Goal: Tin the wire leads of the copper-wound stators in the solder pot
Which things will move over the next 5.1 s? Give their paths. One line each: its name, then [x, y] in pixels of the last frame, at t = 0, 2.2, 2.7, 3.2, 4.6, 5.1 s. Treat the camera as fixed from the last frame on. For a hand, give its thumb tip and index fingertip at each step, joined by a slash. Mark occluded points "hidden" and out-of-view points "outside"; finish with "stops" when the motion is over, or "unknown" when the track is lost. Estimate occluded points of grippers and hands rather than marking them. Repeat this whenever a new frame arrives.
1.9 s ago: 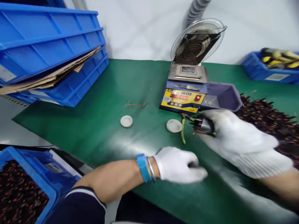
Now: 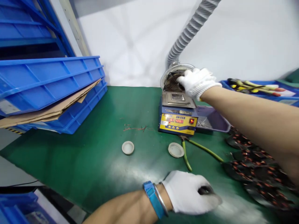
copper-wound stator: [182, 81] [203, 188] stops
copper-wound stator: hidden [187, 157] [179, 151] [179, 152] [196, 167] [193, 161]
left hand: [223, 205]/[212, 201] [194, 157]/[187, 151] [193, 155]/[175, 139] [190, 153]/[178, 146] [223, 184]/[190, 155] [216, 177]/[186, 140]

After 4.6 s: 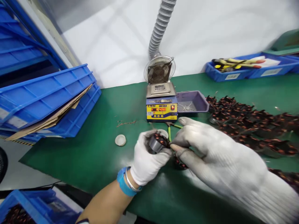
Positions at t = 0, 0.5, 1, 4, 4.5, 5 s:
copper-wound stator: [159, 142] [158, 138] [168, 140] [163, 72] [179, 106] [203, 156]
left hand: [172, 149]/[158, 135] [166, 145]/[156, 124] [153, 141]/[151, 152] [206, 205]/[185, 191] [201, 211]/[185, 190] [197, 195]/[185, 190]

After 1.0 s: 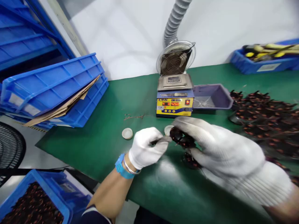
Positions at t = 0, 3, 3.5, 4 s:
copper-wound stator: [182, 137] [180, 60] [197, 100] [220, 157]
left hand: [166, 137]/[162, 148] [220, 209]/[195, 190] [213, 214]/[195, 189] [211, 197]/[196, 190]
right hand: [193, 140]/[173, 125] [167, 67]/[186, 62] unknown

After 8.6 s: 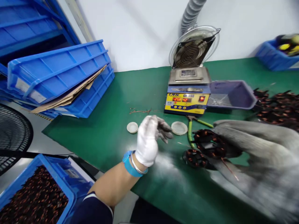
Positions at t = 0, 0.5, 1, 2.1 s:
copper-wound stator: [213, 144] [200, 129] [194, 122] [194, 60]
left hand: [164, 117]/[164, 127] [160, 118]/[161, 125] [161, 119]/[160, 121] [164, 117]/[163, 118]

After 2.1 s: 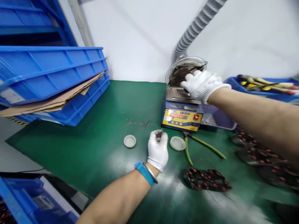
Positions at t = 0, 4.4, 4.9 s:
copper-wound stator: hidden [204, 169] [210, 159]
left hand: [164, 132]/[163, 133] [226, 179]/[204, 163] [185, 141]/[182, 148]

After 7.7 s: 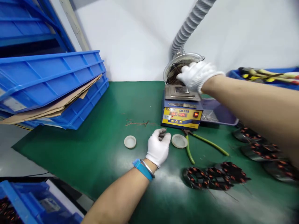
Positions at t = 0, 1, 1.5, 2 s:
copper-wound stator: [186, 75] [224, 124] [257, 168] [246, 160]

